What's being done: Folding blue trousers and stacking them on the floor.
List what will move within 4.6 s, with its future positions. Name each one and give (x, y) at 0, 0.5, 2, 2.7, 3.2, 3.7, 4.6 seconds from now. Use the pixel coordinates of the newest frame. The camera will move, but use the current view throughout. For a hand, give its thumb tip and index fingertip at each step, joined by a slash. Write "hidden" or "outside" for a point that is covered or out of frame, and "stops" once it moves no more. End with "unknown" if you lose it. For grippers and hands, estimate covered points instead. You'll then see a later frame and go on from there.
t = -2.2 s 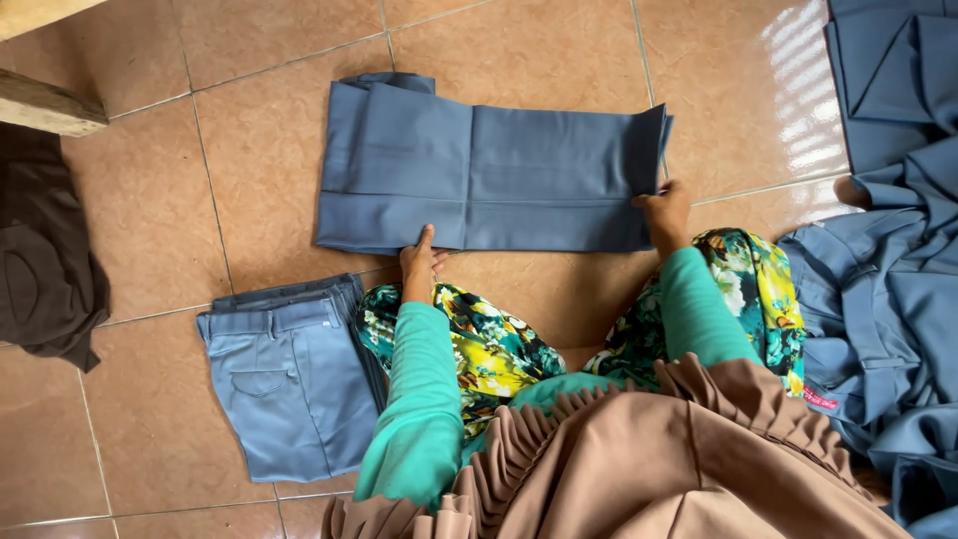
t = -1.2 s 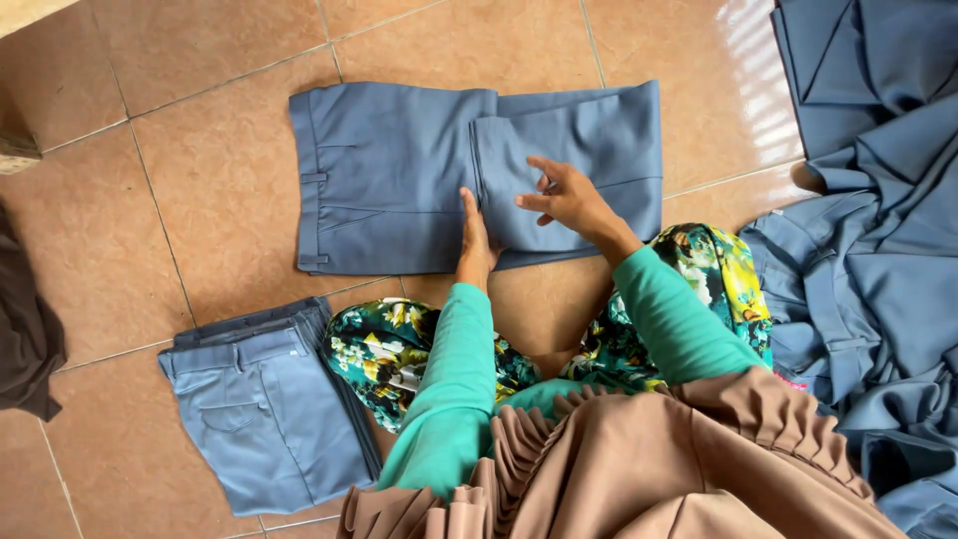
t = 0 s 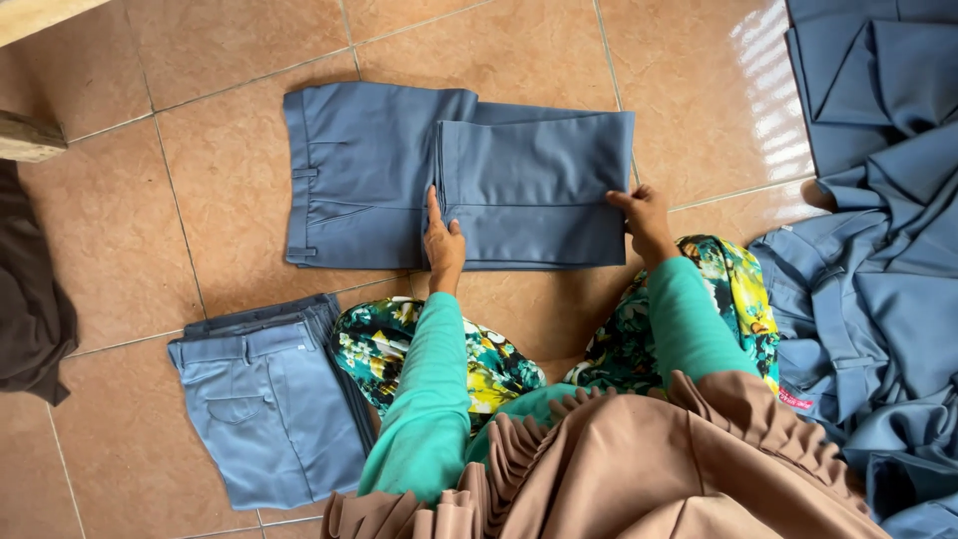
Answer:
blue trousers: (454, 183) (564, 190) (514, 205) (514, 173) (535, 214) (502, 221) (211, 401)
left hand: (455, 225)/(430, 190) (565, 259)/(577, 234) (475, 267)/(459, 271) (542, 202)/(537, 179) (520, 270)/(513, 276) (471, 264)/(458, 253) (276, 464)/(254, 491)
right hand: (612, 197)/(626, 201) (706, 164)/(721, 153) (571, 296)/(567, 236) (544, 270)/(544, 269) (565, 266)/(556, 286) (619, 180)/(621, 185) (267, 316)/(276, 284)

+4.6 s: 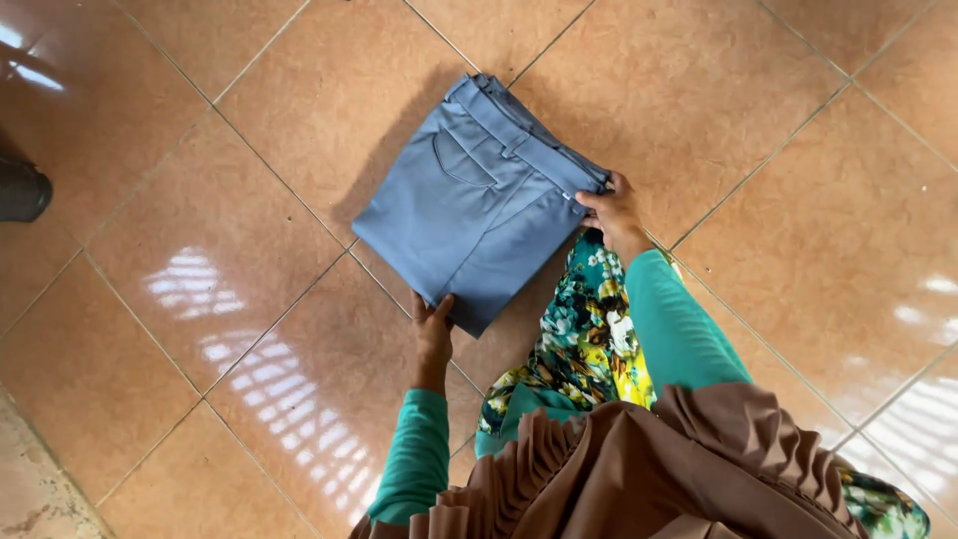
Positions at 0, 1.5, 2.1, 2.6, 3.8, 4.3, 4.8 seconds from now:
blue trousers: (476, 202) (482, 230) stops
left hand: (453, 293)/(410, 282) (676, 241)/(671, 205) (790, 330)/(796, 293) (917, 499)/outside outside outside outside
right hand: (576, 194)/(601, 175) (687, 250)/(721, 214) (804, 349)/(849, 330) (923, 527)/outside outside outside outside

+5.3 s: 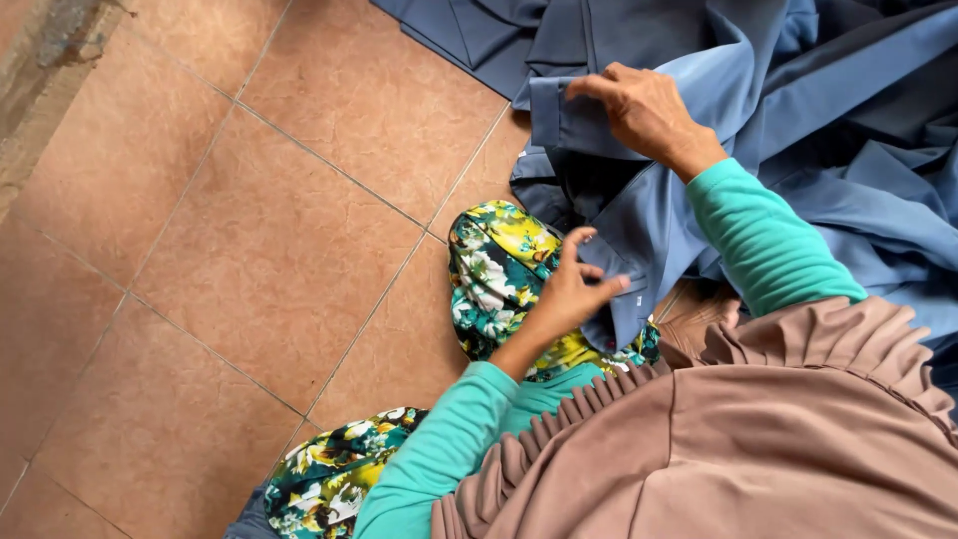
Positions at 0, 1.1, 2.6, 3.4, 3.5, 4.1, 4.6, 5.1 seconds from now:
blue trousers: (711, 150) (659, 112) (368, 307) (281, 419) (270, 433) (230, 447) (288, 412) (292, 403)
left hand: (617, 282)/(586, 234) (434, 128)/(434, 104) (299, 464)/(307, 474) (217, 506)/(250, 480) (197, 536)/(227, 508) outside (255, 524)/(275, 532) (351, 434)/(330, 418)
right hand: (603, 92)/(580, 94) (567, 126)/(574, 110) (378, 360)/(387, 349) (422, 317)/(421, 311) (411, 321)/(407, 314) (339, 274)/(346, 281) (458, 286)/(447, 286) (421, 223)/(432, 190)

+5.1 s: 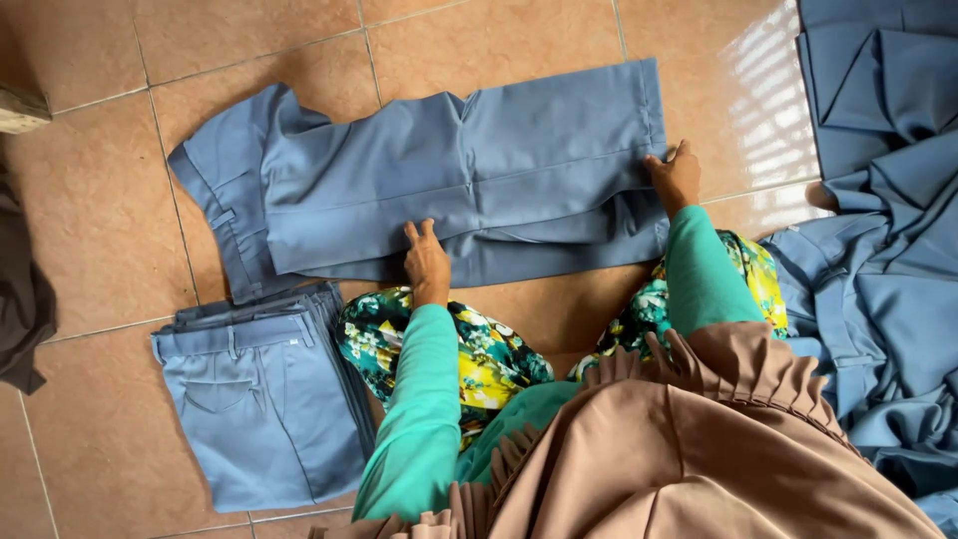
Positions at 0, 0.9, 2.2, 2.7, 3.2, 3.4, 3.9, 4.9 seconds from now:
blue trousers: (434, 187) (428, 210) (465, 158) (489, 172) (467, 196) (456, 202) (456, 193) (546, 173)
left hand: (433, 253)/(430, 226) (436, 289)/(437, 280) (465, 237)/(472, 201) (489, 251)/(497, 230) (517, 220)/(533, 216) (464, 214)/(472, 219) (471, 241)/(451, 210) (476, 214)/(472, 223)
right hand: (645, 159)/(680, 144) (642, 218)/(668, 204) (827, 57)/(851, 20) (840, 191)/(839, 197) (640, 176)/(629, 134) (537, 264)/(527, 230) (635, 220)/(657, 194) (523, 253)/(530, 208)

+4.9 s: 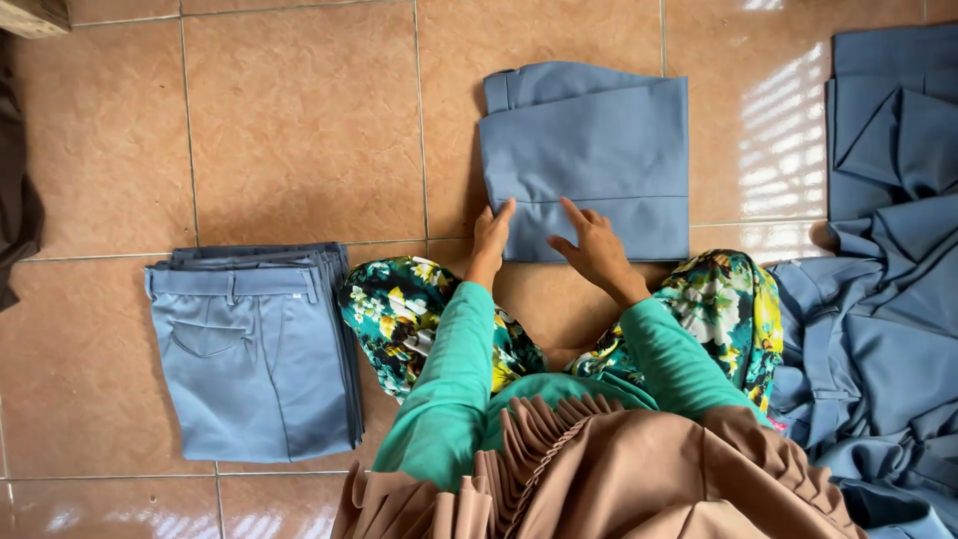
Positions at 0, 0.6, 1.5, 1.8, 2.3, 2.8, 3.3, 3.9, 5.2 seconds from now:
blue trousers: (587, 168) (584, 187) (563, 204) (568, 199) (550, 206) (567, 203) (563, 214) (197, 293) (237, 333)
left hand: (508, 197)/(499, 206) (534, 245)/(505, 240) (606, 267)/(605, 262) (555, 284)/(534, 298) (539, 286)/(514, 286) (548, 283)/(527, 283) (540, 266)/(522, 257) (226, 407)/(185, 390) (243, 334)/(191, 329)
right hand: (554, 242)/(567, 199) (594, 292)/(613, 229) (595, 283)/(589, 281) (598, 280)/(615, 272) (640, 204)/(655, 210) (649, 217)/(672, 219) (646, 198)/(651, 197) (280, 199)/(315, 173) (278, 297)/(240, 268)

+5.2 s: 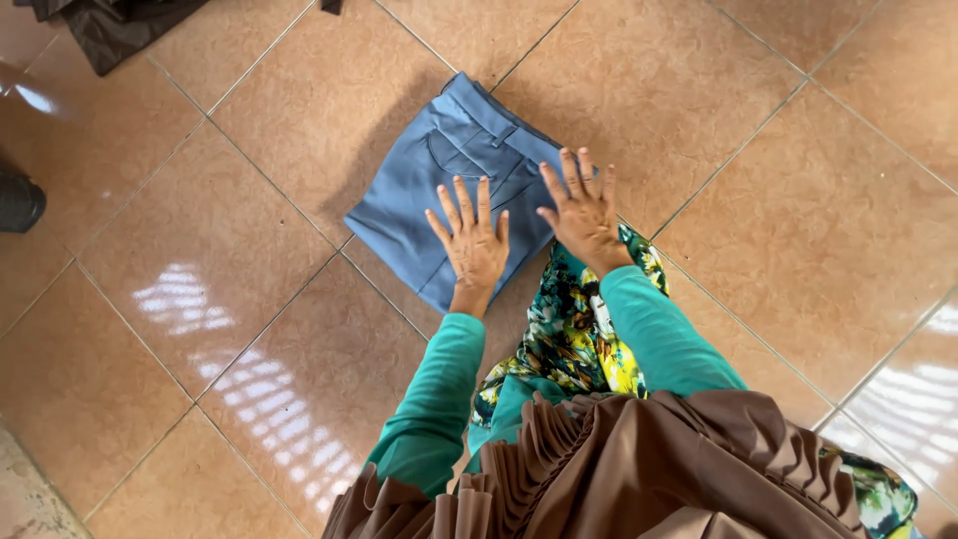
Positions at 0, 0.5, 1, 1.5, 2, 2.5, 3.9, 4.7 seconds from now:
left hand: (502, 213)/(481, 178) (592, 205)/(581, 168) (700, 241)/(702, 202) (860, 399)/(893, 367) outside outside outside outside
right hand: (545, 207)/(549, 163) (607, 216)/(625, 171) (706, 255)/(743, 217) (855, 401)/(920, 399) outside outside outside outside

